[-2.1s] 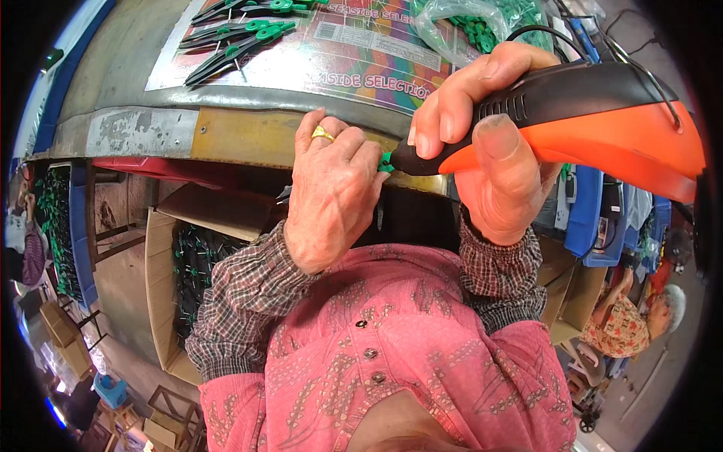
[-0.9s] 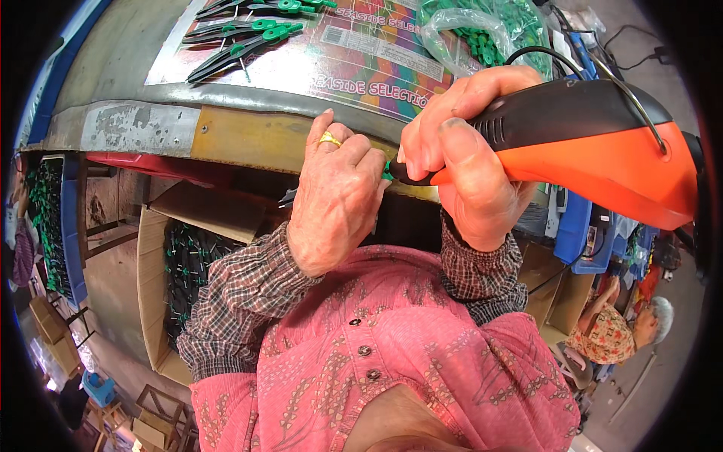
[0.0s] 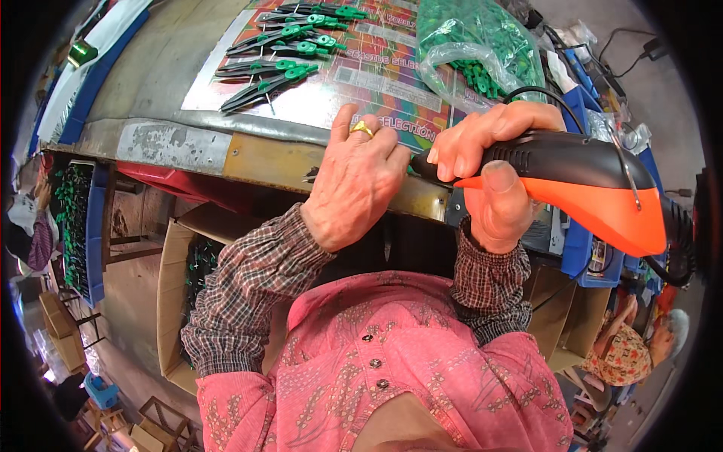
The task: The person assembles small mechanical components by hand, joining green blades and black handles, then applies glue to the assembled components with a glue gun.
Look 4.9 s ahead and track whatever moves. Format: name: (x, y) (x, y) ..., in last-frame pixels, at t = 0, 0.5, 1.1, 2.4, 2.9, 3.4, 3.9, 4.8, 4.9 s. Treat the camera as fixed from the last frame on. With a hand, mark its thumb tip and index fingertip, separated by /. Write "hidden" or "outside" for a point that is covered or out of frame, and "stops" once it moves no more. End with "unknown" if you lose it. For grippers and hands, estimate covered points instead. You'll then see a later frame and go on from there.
orange and black electric tool: (554, 179) (557, 155) (539, 147) (545, 176) (528, 165) (525, 149) (528, 141) (572, 177) (569, 178)
black pliers with green tip: (361, 169) (357, 96) (365, 93) stops
black pliers with green tip: (265, 88) (265, 88) (266, 69) (361, 191) (355, 192) (356, 193) (356, 193) (358, 121) (361, 116)
left hand: (390, 167)/(389, 163) (384, 105)/(381, 94) (288, 89)/(279, 81) (385, 197)/(387, 181) (388, 199)/(384, 190) (390, 198)/(388, 190) (391, 200)/(389, 192) (381, 125)/(380, 116) (381, 119)/(379, 114)
right hand: (493, 174)/(502, 115) (501, 132)/(526, 109) (472, 137)/(500, 108) (495, 177)/(497, 129) (486, 168)/(482, 118) (442, 150)/(458, 121) (438, 140)/(453, 118) (528, 176)/(528, 131) (523, 177)/(528, 134)

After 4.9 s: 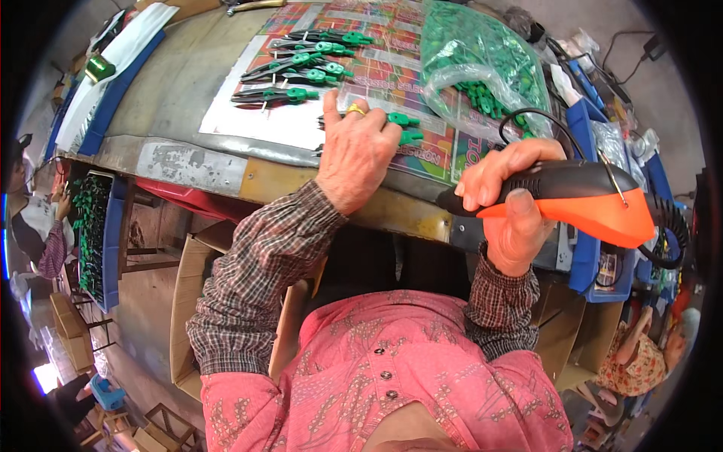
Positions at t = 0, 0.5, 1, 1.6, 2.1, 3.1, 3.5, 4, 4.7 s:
orange and black electric tool: (559, 197) (547, 191) (531, 184) (548, 211) (549, 213) (525, 169) (528, 165) (526, 193) (546, 194)
black pliers with green tip: (273, 96) (275, 94) (278, 95) (345, 191) (373, 215) (365, 218) (367, 218) (367, 220) (365, 142)
left hand: (387, 143)/(386, 139) (291, 104)/(295, 90) (288, 105)/(288, 92) (361, 201)/(365, 181) (393, 220)/(393, 209) (397, 222)/(397, 213) (396, 222)/(397, 216) (396, 215)/(395, 213) (385, 145)/(384, 141)
right hand: (511, 199)/(520, 155) (502, 197)/(513, 155) (483, 192)/(488, 154) (500, 214)/(505, 165) (498, 220)/(501, 167) (432, 176)/(448, 149) (430, 173)/(449, 150) (457, 216)/(460, 155) (498, 201)/(501, 156)

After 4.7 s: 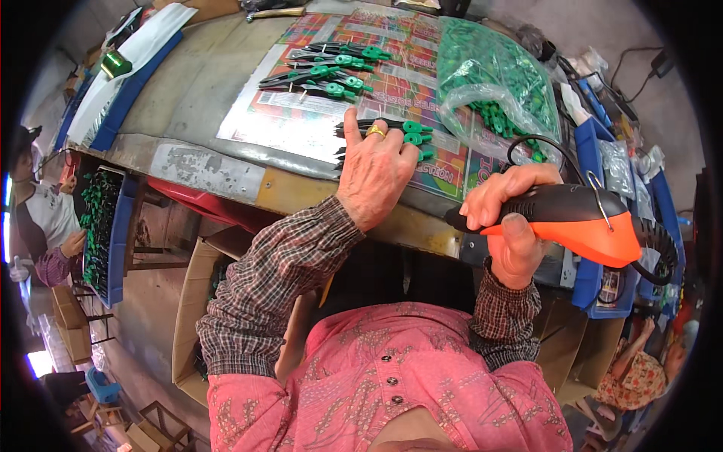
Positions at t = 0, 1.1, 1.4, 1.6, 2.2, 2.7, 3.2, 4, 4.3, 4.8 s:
orange and black electric tool: (556, 217) (545, 203) (555, 218) (555, 233) (553, 235) (541, 217) (533, 207) (534, 199) (543, 239) (571, 220)
black pliers with green tip: (296, 77) (296, 74) (327, 135) (361, 212) (383, 234) (378, 235) (376, 235) (379, 235) (377, 232) (384, 160)
left hand: (399, 161)/(399, 157) (312, 82)/(308, 73) (343, 140)/(344, 124) (377, 214)/(385, 198) (408, 237)/(406, 228) (409, 237)/(407, 228) (408, 238)/(407, 229) (410, 236)/(412, 228) (409, 229)/(407, 224) (399, 165)/(401, 154)
right hand: (512, 223)/(515, 179) (497, 209)/(503, 173) (514, 223)/(519, 178) (519, 238)/(521, 186) (518, 242)/(508, 189) (486, 220)/(500, 174) (461, 224)/(470, 177) (460, 215)/(466, 175) (483, 251)/(489, 190) (515, 228)/(522, 170)

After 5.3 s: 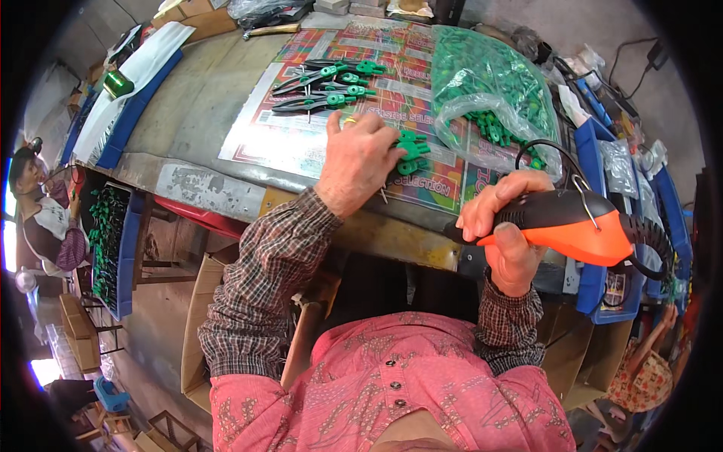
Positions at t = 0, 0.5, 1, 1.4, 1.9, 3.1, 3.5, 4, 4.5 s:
orange and black electric tool: (556, 223) (545, 206) (546, 214) (544, 231) hidden (526, 195) (511, 168) (515, 176) (516, 191)
black pliers with green tip: (378, 153) (398, 170) stops
black pliers with green tip: (305, 79) (304, 74) (297, 78) (316, 152) (300, 136) (300, 136) (300, 136) (304, 131) (302, 124)
black pliers with green tip: (311, 104) (311, 104) (311, 104) (311, 104) (346, 168) (321, 152) (317, 148) (323, 154) (323, 154)
left hand: (396, 152)/(397, 138) (319, 79)/(317, 68) (313, 80)/(309, 70) (314, 135)/(325, 126) (353, 171)/(354, 156) (330, 152)/(326, 142) (327, 149)/(325, 135) (306, 132)/(306, 123) (314, 129)/(307, 118)
right hand: (504, 232)/(507, 185) (502, 217)/(502, 176) (507, 221)/(505, 178) (495, 239)/(497, 193) unknown

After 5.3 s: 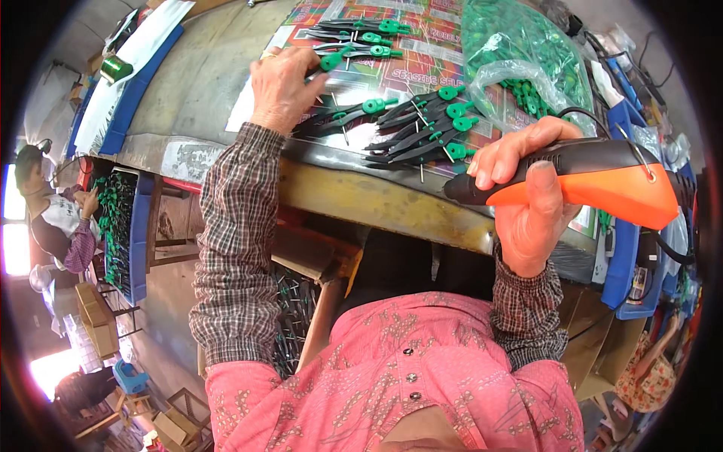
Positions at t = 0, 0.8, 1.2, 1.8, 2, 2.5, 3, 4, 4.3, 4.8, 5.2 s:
orange and black electric tool: (574, 177) (591, 208) (601, 235) (580, 220) (573, 215) (569, 197) (559, 181) (610, 242) (606, 235) (595, 229) (592, 240)
black pliers with green tip: (307, 75) (362, 196) (403, 218) (398, 222) (396, 222) (397, 222) (395, 221) (397, 127) (414, 103) (405, 112) (405, 112)
left hand: (320, 73)/(311, 63) (379, 199)/(391, 175) (419, 223)/(429, 208) (430, 222)/(427, 214) (429, 223)/(425, 215) (430, 224)/(429, 215) (430, 224)/(425, 218) (422, 128)/(415, 116) (434, 106)/(426, 95) (357, 119)/(351, 104) (348, 112)/(342, 98)
right hand: (530, 165)/(537, 128) (547, 202)/(542, 153) (558, 229)/(568, 177) (558, 242)/(530, 160) (558, 234)/(527, 157) (505, 222)/(494, 157) (494, 201)/(487, 155) (568, 255)/(559, 185) (561, 245)/(553, 183) (546, 239)/(545, 181) (540, 249)/(539, 187)

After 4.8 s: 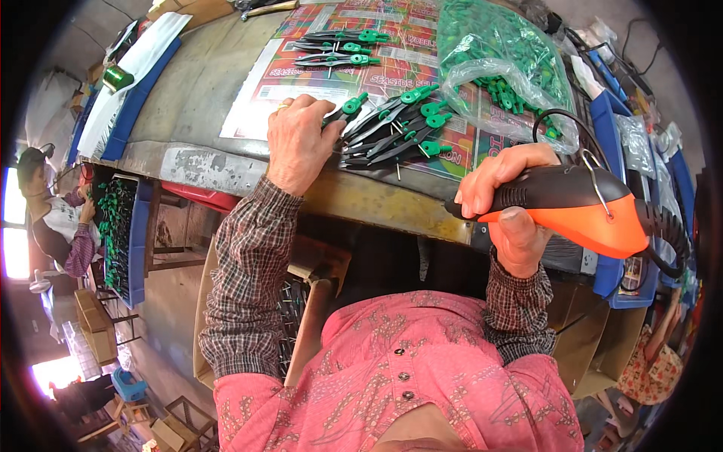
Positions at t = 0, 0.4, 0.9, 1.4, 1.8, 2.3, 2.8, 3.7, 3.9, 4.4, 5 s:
orange and black electric tool: (559, 203) (553, 212) (560, 223) (550, 198) (535, 187) (514, 160) (511, 161) (565, 209) (565, 195) (554, 170) hidden
black pliers with green tip: (325, 122) (311, 118) (379, 212) (379, 212) (374, 215) (375, 216) (376, 217) (347, 143) (334, 112) (358, 103) (354, 110)
left hand: (339, 124)/(332, 110) (329, 117)/(324, 104) (397, 221)/(406, 203) (406, 215)/(407, 198) (406, 217)/(407, 202) (409, 216)/(405, 210) (411, 217)/(406, 210) (373, 150)/(365, 144) (358, 113)/(349, 106) (374, 93)/(368, 88) (343, 70)/(343, 57)
right hand: (504, 214)/(505, 164) (495, 222)/(498, 168) (544, 240)/(520, 167) (509, 214)/(491, 151) (476, 196)/(489, 141) (449, 177)/(449, 144) (448, 178)/(449, 145) (520, 229)/(513, 145) (516, 206)/(513, 142) (512, 177)/(507, 135) unknown

